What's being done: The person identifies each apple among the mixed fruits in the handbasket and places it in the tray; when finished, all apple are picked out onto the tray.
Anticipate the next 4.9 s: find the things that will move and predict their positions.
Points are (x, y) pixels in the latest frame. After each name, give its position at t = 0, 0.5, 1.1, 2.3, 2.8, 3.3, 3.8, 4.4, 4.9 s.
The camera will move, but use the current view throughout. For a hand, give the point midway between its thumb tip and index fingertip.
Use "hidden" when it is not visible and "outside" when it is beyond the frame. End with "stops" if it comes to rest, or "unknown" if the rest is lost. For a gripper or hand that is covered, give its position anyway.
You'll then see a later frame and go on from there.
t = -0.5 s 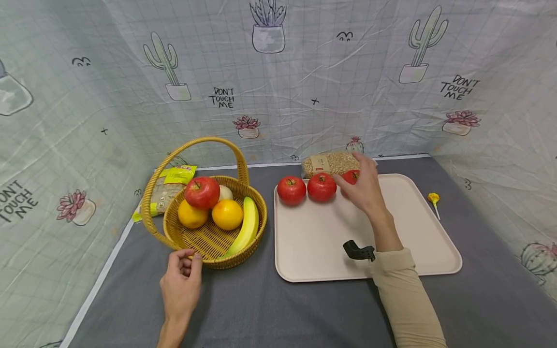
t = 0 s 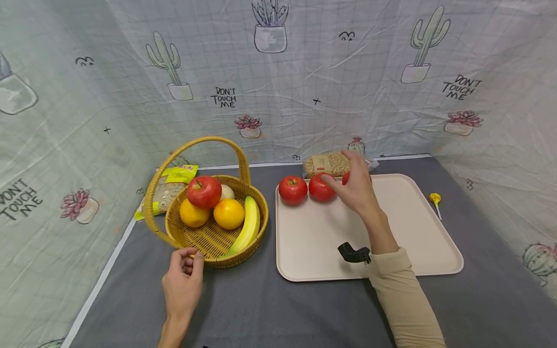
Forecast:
red apple: (204, 191) (204, 191) (204, 191) (204, 191) (202, 192) (201, 192) (200, 193) (205, 196) (224, 195)
right hand: (332, 163) (301, 163) (255, 169) (206, 191) (197, 191) (196, 191) (195, 192) (201, 194) (219, 194)

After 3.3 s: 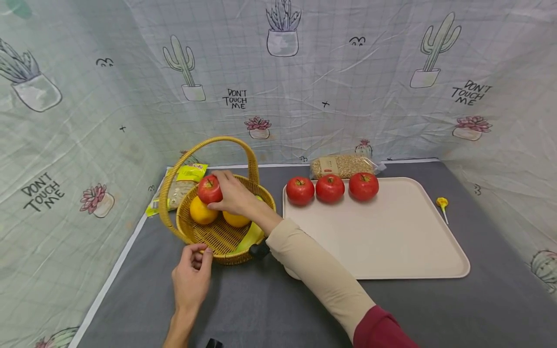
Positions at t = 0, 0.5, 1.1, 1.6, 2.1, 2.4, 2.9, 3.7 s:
red apple: (211, 190) (210, 191) (216, 194) (235, 193) (258, 199) (274, 203) (299, 197) (348, 173)
right hand: (207, 189) (206, 190) (213, 192) (230, 193) (254, 200) (269, 205) (293, 198) (345, 171)

